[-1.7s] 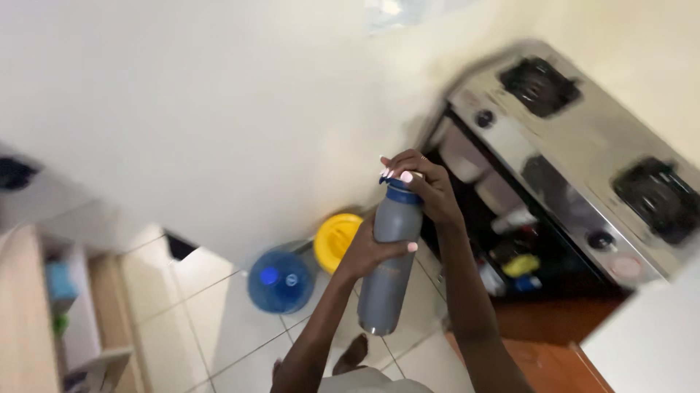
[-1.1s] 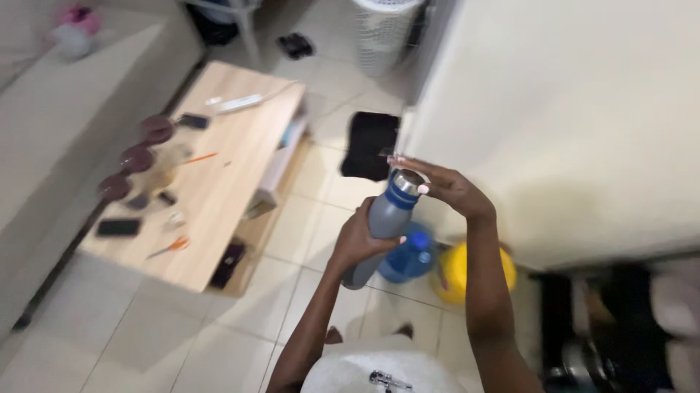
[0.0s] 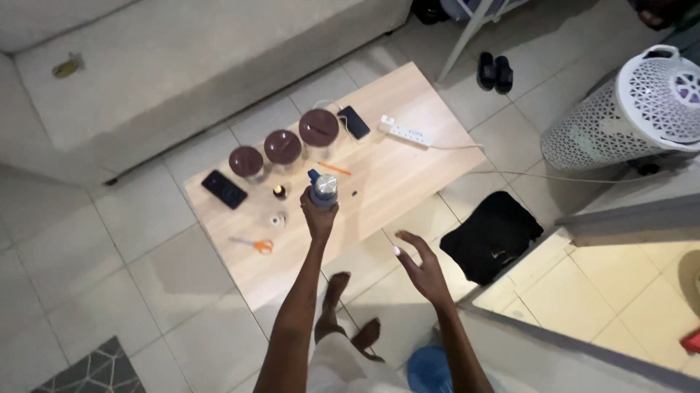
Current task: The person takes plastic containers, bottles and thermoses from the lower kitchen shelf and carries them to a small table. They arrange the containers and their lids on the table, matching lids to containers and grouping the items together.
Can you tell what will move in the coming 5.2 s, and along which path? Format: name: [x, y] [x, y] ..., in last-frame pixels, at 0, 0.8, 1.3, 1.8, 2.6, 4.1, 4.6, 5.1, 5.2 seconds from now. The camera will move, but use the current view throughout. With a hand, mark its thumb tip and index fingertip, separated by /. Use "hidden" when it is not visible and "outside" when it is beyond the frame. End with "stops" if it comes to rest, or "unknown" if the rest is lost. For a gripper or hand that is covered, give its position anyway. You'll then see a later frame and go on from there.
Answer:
gray water bottle with silver cap: [324, 192] [313, 161] [313, 155] stops
left hand: [338, 203]/[309, 186] [329, 164]/[300, 153] [357, 186]/[325, 176] outside outside outside outside outside outside
right hand: [395, 247]/[396, 231] [389, 208]/[392, 200] [457, 282]/[467, 271] outside outside outside outside outside outside

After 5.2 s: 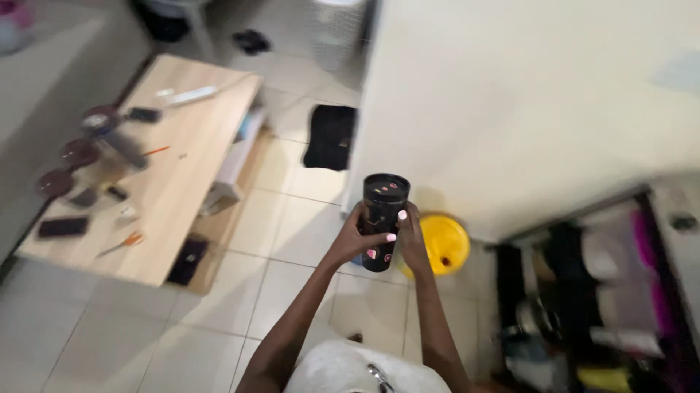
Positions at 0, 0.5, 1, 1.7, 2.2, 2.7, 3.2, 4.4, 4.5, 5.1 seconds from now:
black tumbler with stickers: [382, 222] [210, 191] [163, 148] [147, 134] [148, 133] [146, 134] [153, 141] stops
left hand: [391, 239]/[378, 203] [230, 220]/[195, 192] [189, 152]/[157, 153] [159, 129]/[132, 134] [157, 126]/[132, 135] [154, 126]/[121, 134] [266, 168]/[253, 168] [506, 285]/[506, 283] [509, 274]/[508, 274] [479, 228]/[482, 231]
right hand: [404, 213]/[403, 201] [211, 204]/[220, 161] [168, 158]/[176, 114] [212, 121]/[220, 112] [204, 121]/[210, 112] [216, 130]/[220, 112] [330, 173]/[346, 161] [573, 365]/[575, 365] [578, 367]/[579, 368] [628, 373]/[635, 379]

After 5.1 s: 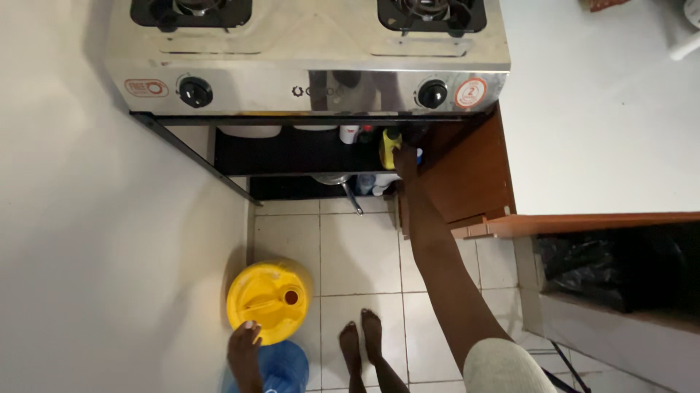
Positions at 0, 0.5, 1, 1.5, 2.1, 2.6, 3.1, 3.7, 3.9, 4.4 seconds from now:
yellow bottle with dark green cap: [390, 148] [387, 188] [320, 260] outside outside outside outside outside outside outside
left hand: [241, 330]/[245, 315] [333, 273]/[330, 267] [340, 298]/[342, 291] outside outside outside outside outside outside outside
right hand: [387, 138]/[392, 133] [393, 176]/[392, 179] [330, 288]/[335, 273] outside outside outside outside outside outside outside

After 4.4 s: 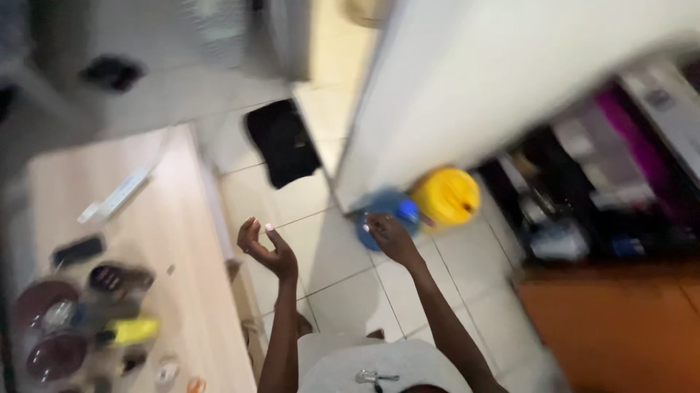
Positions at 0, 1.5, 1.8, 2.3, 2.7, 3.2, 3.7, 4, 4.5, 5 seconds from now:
small blue bottle with white cap: [627, 248] [627, 248] [630, 247] [632, 237] [680, 200] [626, 205] [497, 247] [381, 321] [230, 365] [158, 351]
left hand: [268, 228]/[255, 223] [643, 214]/[643, 211] [604, 205]/[602, 204] [606, 205]/[604, 203] [669, 207]/[675, 187] [637, 221]/[620, 200] [517, 251]/[486, 228] [397, 305]/[367, 296] [245, 339]/[221, 349] [163, 339]/[153, 352]
right hand: [369, 228]/[368, 217] [632, 248]/[634, 252] [630, 244]/[634, 247] [634, 238]/[640, 237] [694, 205]/outside [673, 191]/[663, 182] [503, 238]/[495, 229] [386, 318]/[373, 312] [245, 363]/[241, 354] [226, 302]/[215, 299]

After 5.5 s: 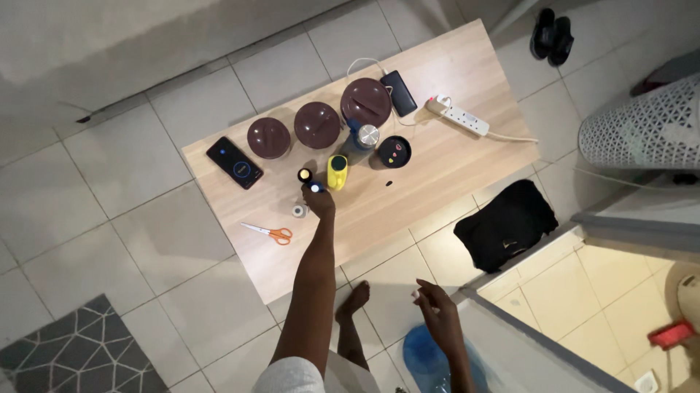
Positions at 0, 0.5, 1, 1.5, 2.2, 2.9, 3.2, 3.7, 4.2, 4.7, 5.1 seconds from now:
left hand: [320, 180]/[303, 176] [323, 181]/[297, 176] [414, 309]/[405, 283] outside outside outside outside outside outside outside outside
right hand: [416, 294]/[419, 280] [420, 309]/[423, 293] outside outside outside outside outside outside outside outside outside

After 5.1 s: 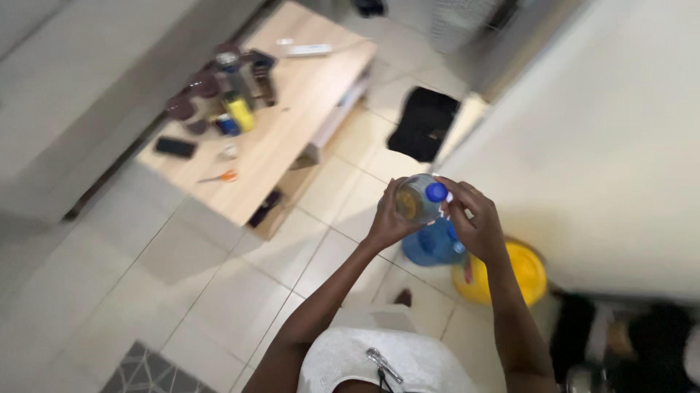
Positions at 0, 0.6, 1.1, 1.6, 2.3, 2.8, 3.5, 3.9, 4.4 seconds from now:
clear plastic bottle with blue cap: [420, 200] [243, 148] [188, 122] [188, 122] [194, 117] hidden hidden hidden hidden
left hand: [432, 221]/[410, 179] [266, 149]/[228, 147] [206, 123]/[172, 121] [206, 120]/[179, 122] [242, 132]/[206, 132] [393, 203]/[392, 204] [585, 351]/[597, 331] [679, 374]/[690, 357] [643, 344]/[647, 332]
right hand: [455, 202]/[439, 178] [294, 143]/[299, 144] [292, 118]/[293, 110] [269, 120]/[278, 123] [298, 125]/[303, 118] [455, 270]/[465, 263] outside outside outside

